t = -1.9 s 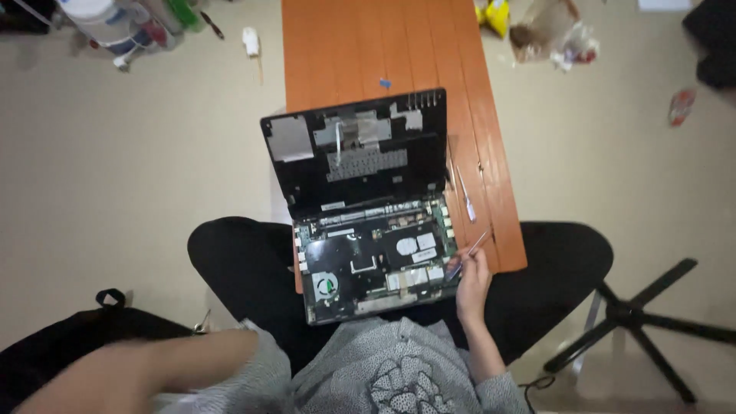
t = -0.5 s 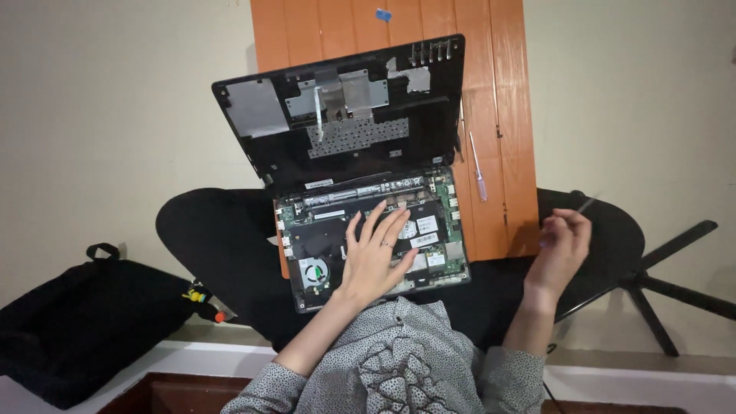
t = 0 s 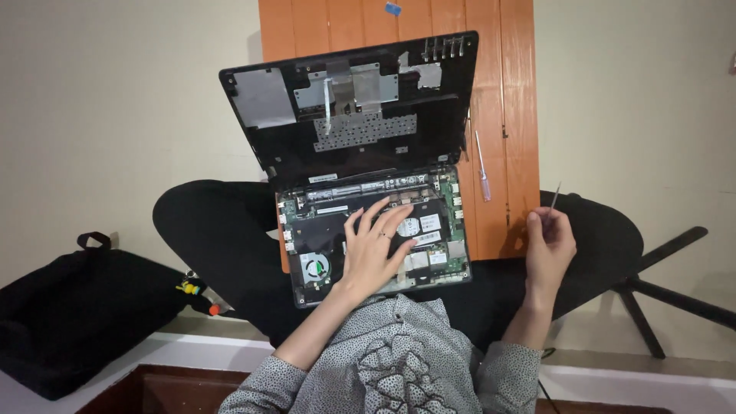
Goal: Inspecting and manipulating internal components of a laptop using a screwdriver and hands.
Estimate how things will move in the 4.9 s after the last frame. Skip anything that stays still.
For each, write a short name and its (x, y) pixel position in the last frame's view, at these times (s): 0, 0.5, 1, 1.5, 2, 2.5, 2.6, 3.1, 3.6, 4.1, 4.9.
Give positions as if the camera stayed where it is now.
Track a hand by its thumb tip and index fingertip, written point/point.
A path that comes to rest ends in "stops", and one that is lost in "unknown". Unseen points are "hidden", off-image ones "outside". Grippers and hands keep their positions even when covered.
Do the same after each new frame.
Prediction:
screwdriver with clear purple handle: (552, 209) (532, 137) (524, 136) (535, 143) (478, 200) (439, 220) (438, 220) (445, 221) (459, 213) (495, 148) (474, 88)
left hand: (415, 240)/(412, 206) (415, 243)/(412, 207) (410, 250)/(411, 211) (412, 252)/(409, 214) (406, 237)/(404, 213) (400, 235)/(402, 218) (401, 232)/(403, 218) (416, 204)/(420, 206) stops
right hand: (530, 216)/(533, 211) (509, 141)/(517, 133) (502, 139)/(509, 134) (517, 141)/(520, 137) (455, 193)/(462, 183) (430, 203)/(435, 193) (430, 203)/(437, 190) (433, 207)/(446, 194) (450, 203)/(472, 186) (492, 143)/(493, 131) (475, 123)/(483, 112)

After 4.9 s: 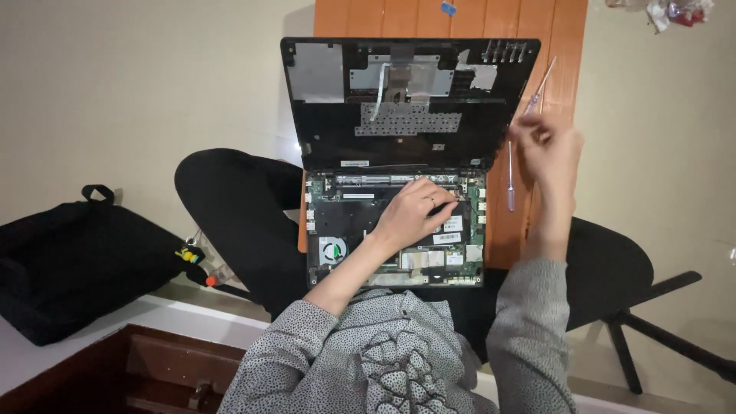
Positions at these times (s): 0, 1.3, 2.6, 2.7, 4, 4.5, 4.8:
black screwdriver with blue cap: hidden (554, 176) (490, 221) (492, 220) (485, 214) (479, 206) (474, 204)
left hand: (451, 203)/(453, 200) (451, 202)/(453, 198) (449, 204)/(452, 203) (450, 205)/(452, 203) (440, 194)/(447, 189) (439, 203)/(439, 194) (436, 202)/(443, 192)
right hand: (514, 130)/(523, 120) (515, 190)/(528, 184) (460, 209)/(470, 207) (459, 207)/(469, 205) (457, 205)/(464, 203) (457, 204)/(460, 202) (456, 201)/(458, 199)

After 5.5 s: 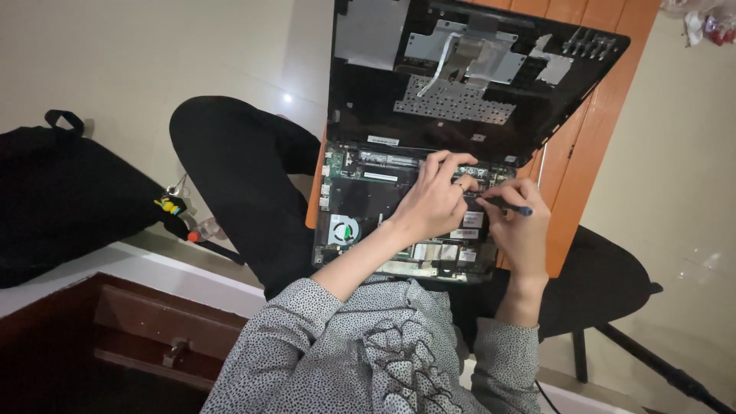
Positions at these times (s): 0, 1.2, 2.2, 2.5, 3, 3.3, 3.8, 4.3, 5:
left hand: (456, 195)/(469, 189) (474, 200)/(473, 196) (474, 197)/(479, 194) (466, 186)/(480, 188) (476, 206)/(482, 196) (477, 205)/(480, 198) (475, 221)/(468, 198) stops
right hand: (479, 201)/(486, 200) (477, 206)/(485, 200) (496, 204)/(495, 199) (487, 201)/(497, 199) (485, 200)/(497, 205) (484, 207)/(495, 197) (489, 203)/(498, 202) (495, 203)/(498, 191) (496, 204)/(499, 192)

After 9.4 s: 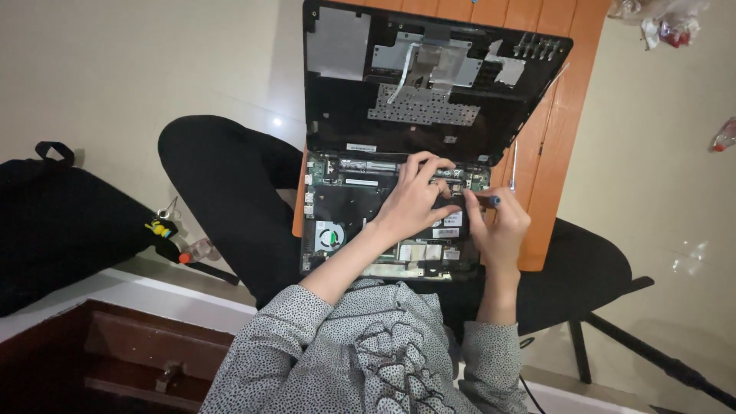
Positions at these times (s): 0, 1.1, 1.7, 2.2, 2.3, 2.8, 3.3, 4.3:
black screwdriver with blue cap: (481, 198) (487, 211) (492, 210) (494, 208) (494, 207) (500, 208) (507, 213) (581, 194)
left hand: (455, 210)/(442, 196) (426, 168)/(431, 158) (418, 212)/(434, 201) unknown
right hand: (465, 191)/(472, 198) (486, 203)/(475, 201) (494, 205)/(476, 206) (495, 203)/(477, 203) (495, 202)/(477, 203) (501, 204)/(484, 201) (515, 208)/(501, 198) (588, 191)/(577, 178)

